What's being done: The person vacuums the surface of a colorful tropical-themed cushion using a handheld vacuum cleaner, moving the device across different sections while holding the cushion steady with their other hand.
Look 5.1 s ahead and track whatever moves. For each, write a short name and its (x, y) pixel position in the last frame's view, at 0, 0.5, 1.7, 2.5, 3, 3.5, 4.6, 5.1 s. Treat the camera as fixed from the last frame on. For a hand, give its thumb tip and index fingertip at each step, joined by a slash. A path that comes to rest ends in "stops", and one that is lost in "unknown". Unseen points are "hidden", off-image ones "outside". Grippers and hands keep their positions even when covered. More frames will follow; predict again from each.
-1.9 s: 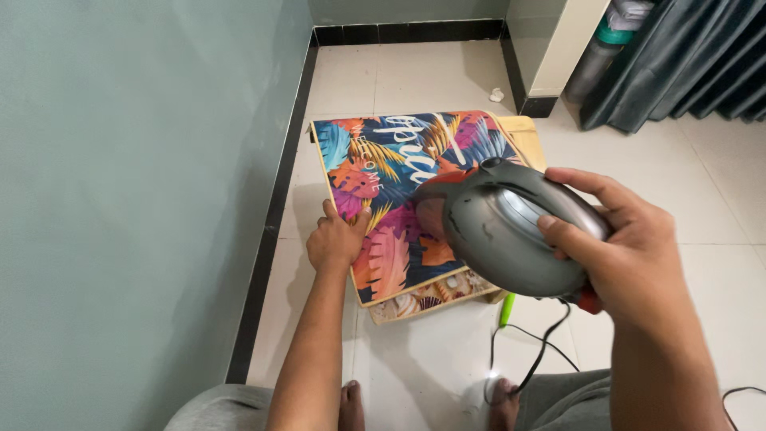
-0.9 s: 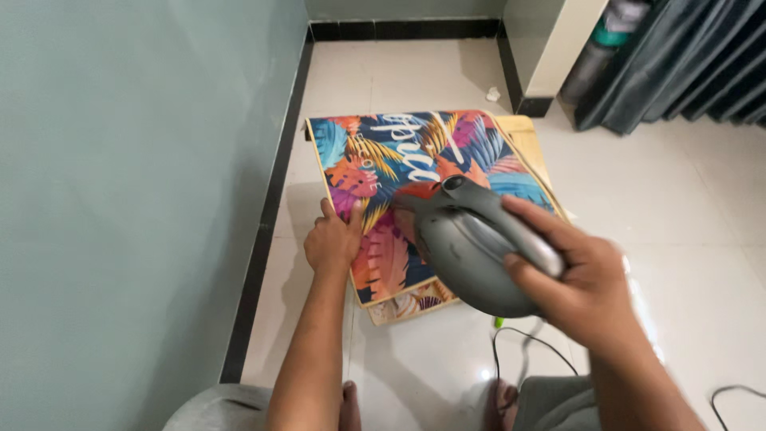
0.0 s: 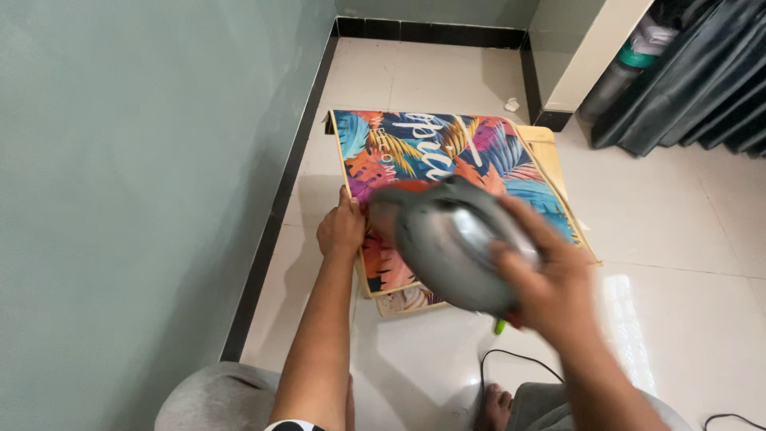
gray and red handheld vacuum cleaner: (458, 242) (444, 218) (393, 173) (433, 170) (418, 138) (466, 139) (505, 152) (605, 225)
colorful tropical-print cushion mat: (443, 192) (445, 198) (442, 209) (435, 210) (433, 199) (438, 200) (441, 192) (440, 220)
left hand: (355, 200)/(343, 187) (354, 203)/(339, 190) (362, 205)/(343, 191) (363, 205)/(345, 194) (362, 205)/(345, 193) (361, 205)/(344, 192) (433, 215)/(413, 177) (422, 238)/(407, 205)
right hand: (502, 250)/(509, 203) (475, 225)/(485, 177) (415, 159)/(416, 110) (466, 146)/(467, 97) (455, 137)/(457, 89) (502, 124)/(505, 81) (539, 166)/(551, 114) (656, 215)/(669, 163)

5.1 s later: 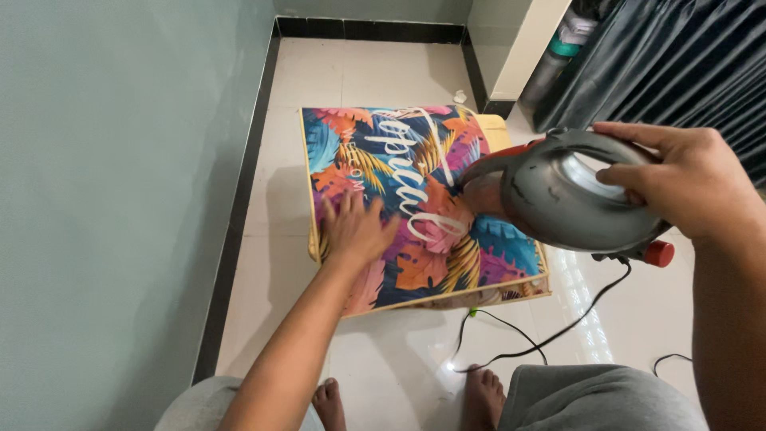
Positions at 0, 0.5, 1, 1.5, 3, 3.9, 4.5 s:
gray and red handheld vacuum cleaner: (569, 192) (493, 140) (565, 204) (511, 146) (509, 134) (519, 143) (547, 207)
colorful tropical-print cushion mat: (415, 206) (417, 203) (414, 200) (415, 199) (413, 188) stops
left hand: (400, 225)/(381, 195) (417, 213)/(399, 178) (415, 220)/(398, 184) (417, 218)/(399, 182) (418, 255)/(406, 209) (398, 217)/(382, 183) (401, 219)/(383, 182)
right hand: (611, 177)/(617, 130) (526, 131)/(529, 89) (593, 189)/(609, 149) (532, 140)/(547, 99) (525, 111)/(531, 79) (531, 121)/(538, 88) (567, 183)/(565, 152)

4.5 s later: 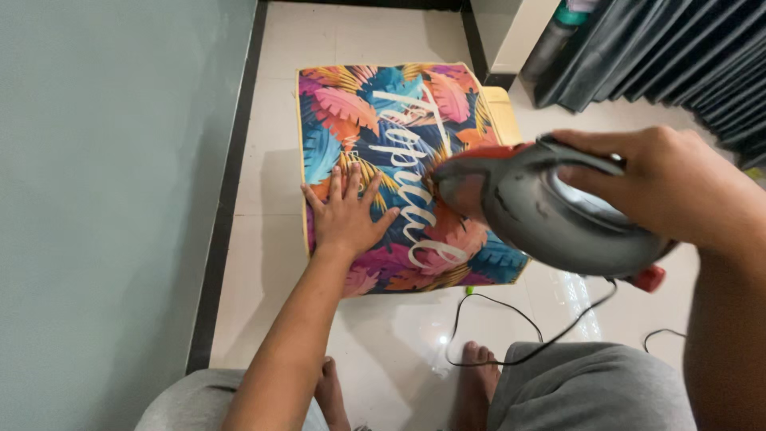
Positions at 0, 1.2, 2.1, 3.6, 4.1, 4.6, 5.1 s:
gray and red handheld vacuum cleaner: (553, 206) (505, 125) (486, 149) (466, 156) (366, 126) (451, 176) (339, 128)
right hand: (575, 180)/(573, 145) (512, 96)/(519, 60) (493, 112)/(497, 79) (476, 132)/(466, 95) (377, 107)/(374, 72) (460, 142)/(452, 105) (344, 119)/(342, 80)

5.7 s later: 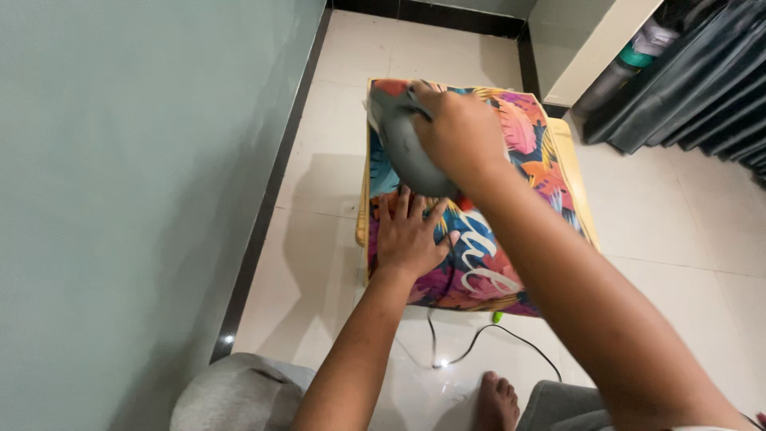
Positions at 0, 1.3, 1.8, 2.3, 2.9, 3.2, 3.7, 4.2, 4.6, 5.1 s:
gray and red handheld vacuum cleaner: (410, 139) (567, 179) (495, 131) (604, 218) (560, 152) (585, 161) (634, 183) (617, 179) (610, 172) (615, 188)
right hand: (416, 122)/(415, 90) (584, 150)/(580, 116) (514, 117)/(520, 78) (634, 198)/(619, 145) (573, 146)/(582, 87) (622, 157)/(663, 91) (680, 167)/(698, 125) (666, 168)/(673, 124) (658, 153)/(667, 110) (686, 184)/(676, 131)

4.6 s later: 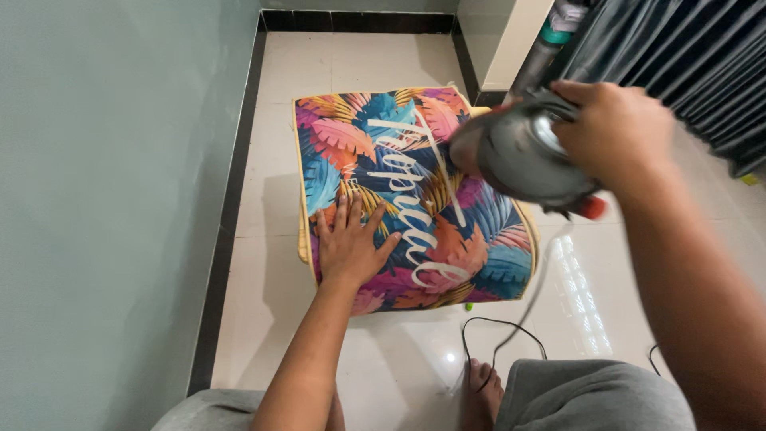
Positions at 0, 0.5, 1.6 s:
gray and red handheld vacuum cleaner: (527, 152) (535, 165) (569, 221)
right hand: (561, 126)/(561, 86) (592, 150)/(575, 104) (596, 199)/(586, 150)

